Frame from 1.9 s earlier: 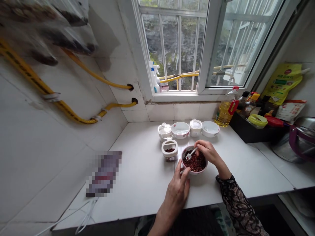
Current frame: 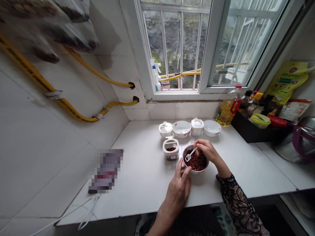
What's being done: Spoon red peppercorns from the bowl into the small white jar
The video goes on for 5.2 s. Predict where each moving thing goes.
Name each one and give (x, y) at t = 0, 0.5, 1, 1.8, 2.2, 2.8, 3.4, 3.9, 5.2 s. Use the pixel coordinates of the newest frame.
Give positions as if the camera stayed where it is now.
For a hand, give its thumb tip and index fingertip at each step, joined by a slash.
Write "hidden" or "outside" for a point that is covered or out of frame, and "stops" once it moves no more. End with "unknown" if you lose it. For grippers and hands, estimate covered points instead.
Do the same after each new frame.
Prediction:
small white plastic spoon: (190, 155) (191, 152) (176, 146) (191, 155) (191, 153) (191, 154) (190, 151) (184, 141) (189, 155)
right hand: (196, 145)/(194, 148) (197, 143)/(195, 145) (184, 144)/(181, 147) (194, 146)/(192, 151) (196, 144)/(194, 147) (195, 145)/(194, 148) (197, 143)/(195, 145) (192, 138)/(189, 139) (193, 146)/(192, 150)

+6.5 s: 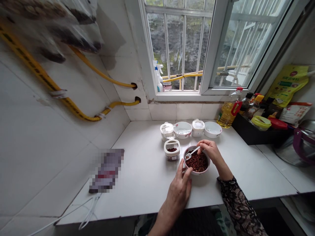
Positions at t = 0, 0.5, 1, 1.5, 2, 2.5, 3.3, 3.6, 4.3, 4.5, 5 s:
small white plastic spoon: (191, 153) (191, 146) (179, 146) (190, 158) (192, 154) (183, 142) (190, 159) (193, 156) (193, 156) (194, 156) (185, 142)
right hand: (199, 144)/(197, 146) (200, 139)/(198, 141) (189, 144)/(185, 147) (194, 147)/(194, 153) (199, 144)/(197, 147) (192, 138)/(190, 139) (194, 148)/(193, 153) (199, 144)/(197, 148) (198, 146)/(198, 149) (199, 145)/(198, 148) (195, 137)/(193, 139)

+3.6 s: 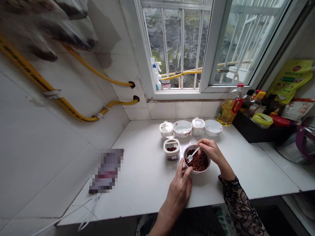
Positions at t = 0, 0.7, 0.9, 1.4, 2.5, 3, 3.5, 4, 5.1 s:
small white plastic spoon: (192, 155) (193, 156) (194, 155) (184, 141) (193, 154) (193, 154) (192, 154) (192, 155) (186, 143)
right hand: (198, 143)/(197, 147) (198, 145)/(198, 148) (199, 144)/(198, 146) (195, 136)/(192, 138) (199, 145)/(197, 148) (199, 144)/(197, 149) (199, 145)/(197, 147) (198, 145)/(197, 148) (196, 139)/(193, 141)

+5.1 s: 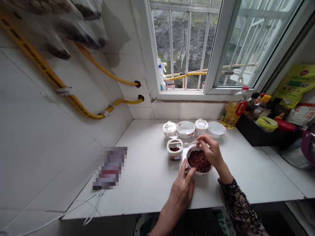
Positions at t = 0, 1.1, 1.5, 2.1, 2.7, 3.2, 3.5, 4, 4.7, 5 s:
small white plastic spoon: (190, 144) (195, 155) (195, 155) (195, 153) (189, 144) (194, 156) (196, 154) (195, 155) (196, 153) (187, 141)
right hand: (199, 140)/(196, 142) (202, 145)/(200, 148) (202, 145)/(200, 149) (203, 144)/(201, 146) (200, 142)/(196, 143) (199, 147)/(198, 152) (203, 145)/(201, 149) (203, 145)/(201, 148) (203, 144)/(201, 146) (197, 139)/(194, 140)

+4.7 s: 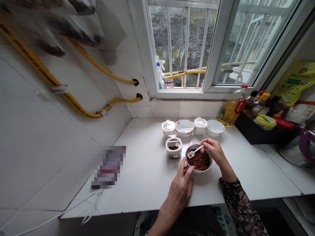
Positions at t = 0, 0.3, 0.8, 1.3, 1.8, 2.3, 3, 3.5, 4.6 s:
small white plastic spoon: (194, 151) (186, 139) (196, 151) (194, 157) (194, 157) (195, 154) (183, 144) (193, 157) (184, 141)
right hand: (202, 142)/(200, 145) (196, 138)/(193, 138) (202, 142)/(200, 146) (201, 147)/(199, 149) (199, 147)/(198, 151) (202, 145)/(201, 147) (193, 141)/(188, 144) (197, 147)/(196, 152) (192, 140)/(188, 141)

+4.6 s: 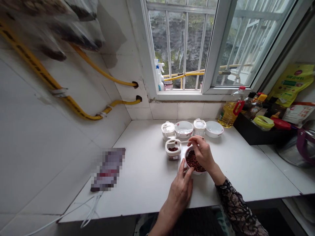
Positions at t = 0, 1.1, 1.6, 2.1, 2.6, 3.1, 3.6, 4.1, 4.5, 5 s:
small white plastic spoon: (183, 142) (194, 156) (194, 157) (194, 155) (194, 153) (185, 141) (188, 144) (192, 157) stops
right hand: (191, 141)/(188, 142) (202, 146)/(199, 149) (200, 148)/(198, 151) (202, 145)/(200, 148) (202, 145)/(200, 147) (196, 134)/(194, 135) (194, 135)/(192, 139) (195, 146)/(194, 151) (196, 145)/(195, 147) (196, 146)/(195, 148)

